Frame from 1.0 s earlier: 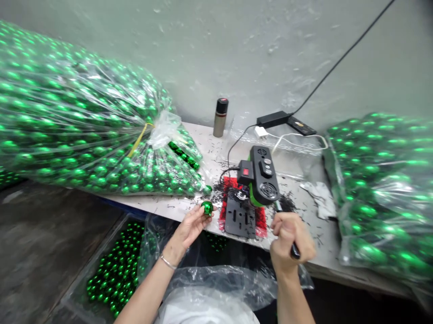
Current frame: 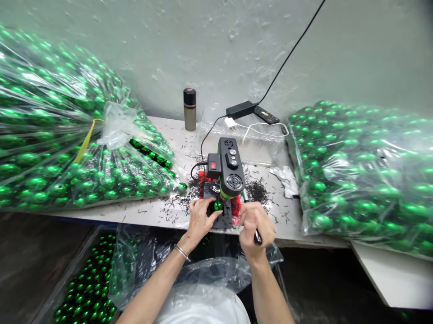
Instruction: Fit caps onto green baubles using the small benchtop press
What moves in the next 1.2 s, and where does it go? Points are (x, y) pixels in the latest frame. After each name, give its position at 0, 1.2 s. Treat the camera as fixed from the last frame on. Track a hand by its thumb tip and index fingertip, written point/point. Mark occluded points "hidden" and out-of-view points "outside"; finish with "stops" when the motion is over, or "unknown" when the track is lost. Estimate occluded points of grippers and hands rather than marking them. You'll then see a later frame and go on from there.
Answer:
black press lever handle: (254, 226) (241, 230)
right hand: (248, 212)/(241, 227) (241, 221)/(234, 228)

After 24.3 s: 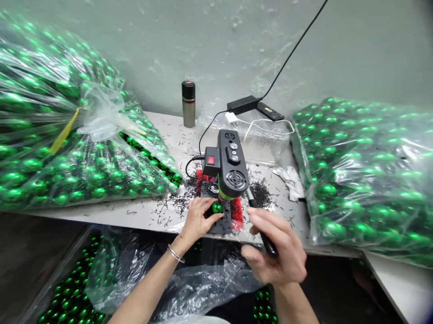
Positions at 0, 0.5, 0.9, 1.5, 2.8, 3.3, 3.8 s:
black press lever handle: (265, 235) (245, 234) (239, 233) (259, 235) (257, 238) (253, 240) (243, 234)
shiny green bauble: hidden hidden hidden (173, 178) (210, 203) (218, 208) (217, 208)
left hand: (223, 213)/(220, 201) (223, 213)/(220, 201) (223, 212)/(220, 202) (186, 229)/(196, 218) (212, 207)/(210, 196) (221, 212)/(218, 201) (221, 213)/(218, 201)
right hand: (247, 244)/(254, 221) (240, 236)/(234, 240) (236, 234)/(230, 239) (247, 219)/(245, 240) (244, 223)/(243, 239) (243, 230)/(237, 240) (234, 231)/(228, 237)

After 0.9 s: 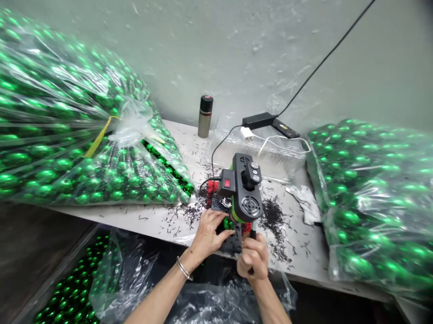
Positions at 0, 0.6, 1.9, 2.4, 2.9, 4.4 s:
black press lever handle: (252, 253) (278, 262) (276, 264) (271, 265) (255, 254) (276, 263)
shiny green bauble: hidden (187, 187) (221, 215) (228, 221) (227, 222) hidden
left hand: (234, 227)/(231, 215) (196, 241)/(207, 231) (222, 220)/(220, 208) (230, 226)/(228, 214) (231, 227)/(229, 215) (194, 200)/(192, 191)
right hand: (249, 254)/(242, 258) (265, 241)/(262, 265) (262, 245)/(260, 263) (259, 253)/(253, 262) (247, 250)/(239, 255) (265, 245)/(261, 263)

